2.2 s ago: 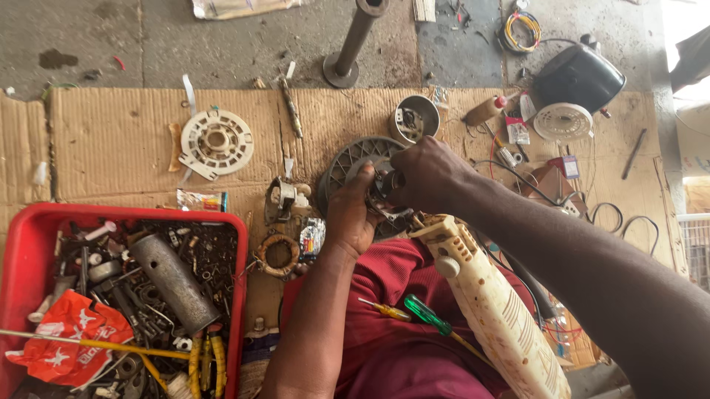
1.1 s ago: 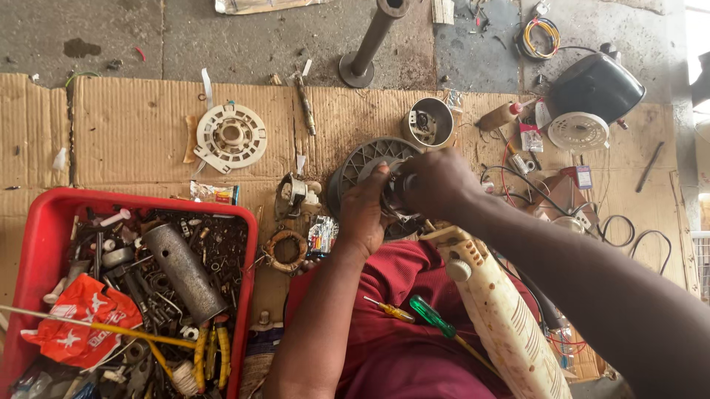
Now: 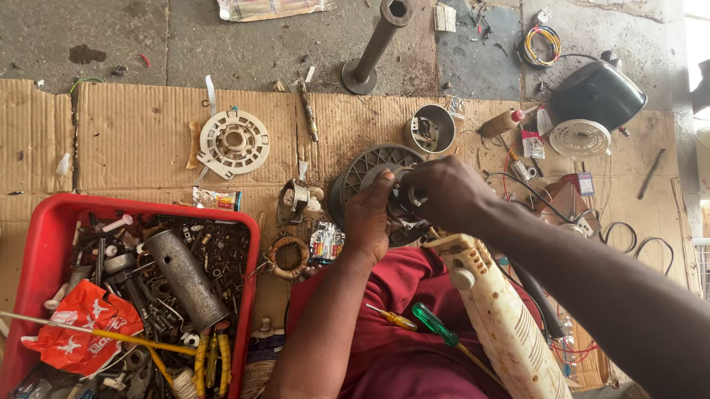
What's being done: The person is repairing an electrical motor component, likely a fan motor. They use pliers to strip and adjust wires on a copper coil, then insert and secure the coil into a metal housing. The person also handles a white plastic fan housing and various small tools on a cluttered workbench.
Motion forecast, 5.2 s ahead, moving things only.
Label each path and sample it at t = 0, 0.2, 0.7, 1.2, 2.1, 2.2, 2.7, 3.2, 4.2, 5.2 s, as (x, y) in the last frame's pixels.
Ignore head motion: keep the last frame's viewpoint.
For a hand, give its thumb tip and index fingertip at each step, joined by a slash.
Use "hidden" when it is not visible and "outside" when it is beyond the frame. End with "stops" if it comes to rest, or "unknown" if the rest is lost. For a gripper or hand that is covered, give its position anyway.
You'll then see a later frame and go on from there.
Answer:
metal rotor with shaft: (410, 195) (408, 194) (426, 189) (423, 200) (421, 193) (420, 193) (420, 196) (417, 196) (411, 197) (416, 192)
round grey ribbed motor housing: (379, 192) (380, 190) (384, 192) (393, 191) (389, 182) (388, 182) (392, 187) (386, 186) (394, 179) (387, 178)
left hand: (385, 177)/(393, 172) (385, 178)/(392, 172) (403, 181)/(400, 178) (422, 237)/(396, 160) (414, 223)/(396, 159) (414, 223)/(396, 159) (415, 212)/(398, 162) (419, 214)/(397, 160) (419, 217)/(404, 160) (418, 207)/(402, 161)
right hand: (407, 204)/(399, 197) (407, 199)/(420, 194) (474, 191)/(468, 177) (445, 206)/(437, 189) (441, 204)/(435, 190) (441, 203)/(436, 191) (412, 216)/(422, 173) (418, 212)/(413, 155) (403, 211)/(399, 189) (406, 210)/(401, 192)

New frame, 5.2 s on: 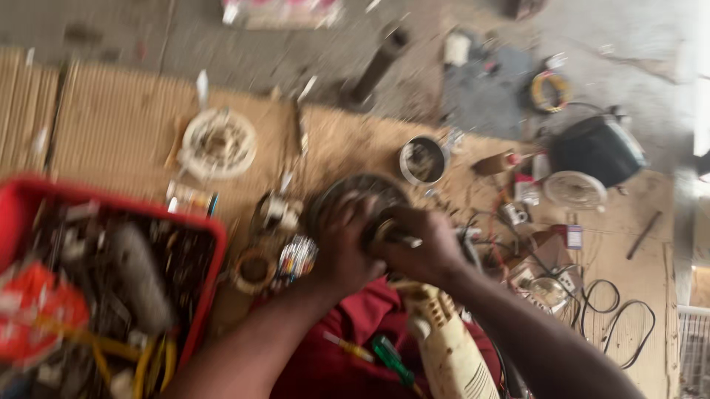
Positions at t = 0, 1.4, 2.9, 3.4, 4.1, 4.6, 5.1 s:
metal rotor with shaft: (385, 233) (401, 224) (394, 220) (387, 224) (396, 230) (536, 222) (556, 246)
left hand: (386, 248)/(374, 199) (386, 239)/(372, 185) (368, 227)/(374, 219) (367, 232)/(372, 207) (393, 255)/(378, 192) (385, 269)/(372, 195) (319, 233)/(295, 198)
right hand: (372, 250)/(370, 230) (391, 240)/(389, 214) (400, 207)/(386, 205) (404, 241)/(388, 205) (365, 241)/(373, 216) (482, 255)/(480, 219) (532, 249)/(539, 222)

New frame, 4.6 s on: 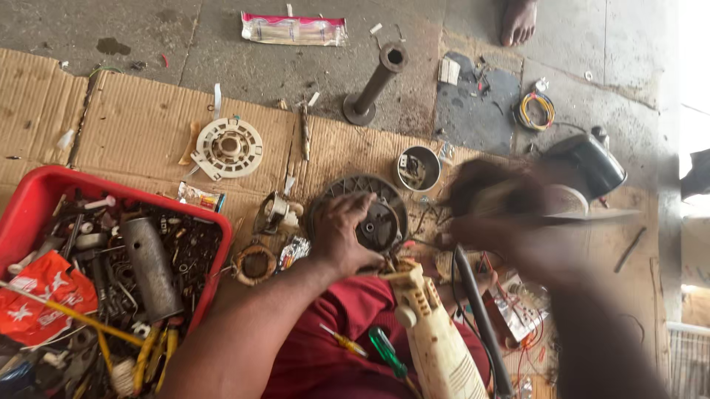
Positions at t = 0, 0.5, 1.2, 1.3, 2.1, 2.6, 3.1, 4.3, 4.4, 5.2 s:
metal rotor with shaft: (505, 206) (531, 238) (430, 222) stops
copper stator coil with wires: (255, 264) (255, 264) (255, 264) (255, 264) (263, 251) (361, 259) (475, 245) (383, 230) (383, 230) (381, 225)
left hand: (381, 263)/(369, 195) (321, 222)/(302, 192) (247, 289)/(244, 292) (250, 294)/(247, 301) (255, 262)/(250, 266) (345, 260)/(335, 262) (402, 225)/(400, 208) (367, 255)/(366, 253) stops
right hand: (460, 236)/(460, 207) (511, 242)/(518, 219) (423, 227)/(430, 210) (419, 224)/(423, 212) (454, 252)/(450, 241) (367, 319)/(404, 213) (486, 269)/(483, 228) (387, 246)/(372, 202) (387, 246)/(371, 203) (389, 243)/(370, 191)

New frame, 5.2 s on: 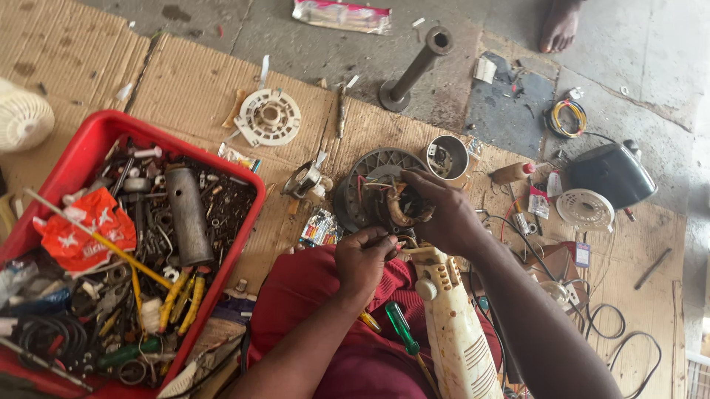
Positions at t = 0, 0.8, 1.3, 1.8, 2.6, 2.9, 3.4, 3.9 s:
metal rotor with shaft: (456, 220) (456, 220) (454, 220) (528, 220) (452, 226) (436, 223) (423, 223) (427, 216)
left hand: (392, 238)/(391, 234) (322, 262)/(320, 254) (319, 266)/(317, 256) (324, 258)/(321, 245) (324, 266)/(320, 251) (365, 255)/(360, 239) (396, 219)/(397, 216) (404, 210)/(399, 202)
right hand: (414, 226)/(401, 170) (454, 235)/(473, 224) (441, 230)/(453, 220) (527, 235)/(524, 217) (465, 244)/(452, 234) (454, 240)/(432, 231) (453, 227)/(430, 218) (450, 215)/(429, 209)

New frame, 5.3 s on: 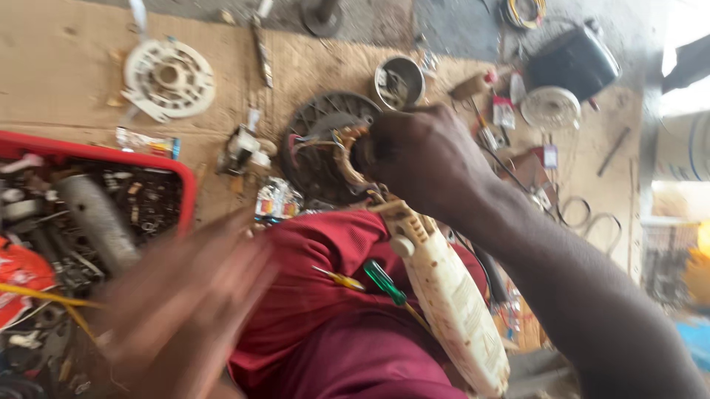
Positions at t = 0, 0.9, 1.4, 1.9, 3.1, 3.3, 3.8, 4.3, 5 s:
metal rotor with shaft: (375, 151) (363, 155) (361, 155) (362, 156) (359, 151) (361, 156) (360, 158) (363, 154) (362, 153)
copper stator coil with wires: (355, 156) (348, 158) (342, 158) (344, 158) (333, 156) stops
round grey ribbed motor housing: (333, 144) (333, 144) (333, 144) (325, 141) (315, 138) stops
left hand: (298, 245)/(299, 212) (309, 246)/(286, 205) (357, 211)/(309, 162) (374, 182)/(340, 140) (374, 181)/(325, 129) (370, 179)/(326, 130) (367, 174)/(323, 128) (375, 178)/(326, 129) (371, 181)/(326, 134)
right hand: (366, 155)/(373, 145) (365, 168)/(377, 138) (363, 165)/(351, 148) (360, 161)/(370, 146) (358, 163)/(347, 145) (359, 167)/(350, 150) (358, 172)/(350, 152) (359, 169)/(352, 145) (355, 174)/(351, 145)

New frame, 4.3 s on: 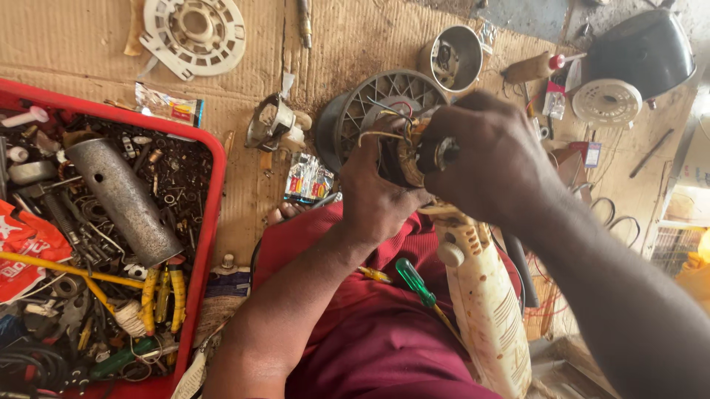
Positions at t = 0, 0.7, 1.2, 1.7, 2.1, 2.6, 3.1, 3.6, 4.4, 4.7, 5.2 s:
metal rotor with shaft: (440, 154) (438, 152) (446, 149) (442, 156) (446, 149) (437, 149) (436, 139) (437, 145) (426, 131) hidden hidden
round grey ribbed motor housing: (383, 124) (380, 125) (382, 115) (376, 128) (378, 123) (371, 129) (373, 135) (373, 130) (374, 129) (381, 125) (385, 119)
left hand: (443, 181)/(401, 118) (438, 183)/(399, 123) (437, 183)/(399, 116) (439, 186)/(402, 122) (440, 181)/(402, 134) (444, 185)/(402, 121) stops
right hand: (433, 171)/(428, 141) (426, 175)/(426, 141) (431, 166)/(453, 128) (427, 161)/(435, 143) (430, 158)/(445, 136) (421, 172)/(435, 130) (416, 156)/(446, 141) (422, 164)/(439, 138) (424, 144)/(436, 119) (420, 147)/(432, 114) (419, 138)/(441, 124)

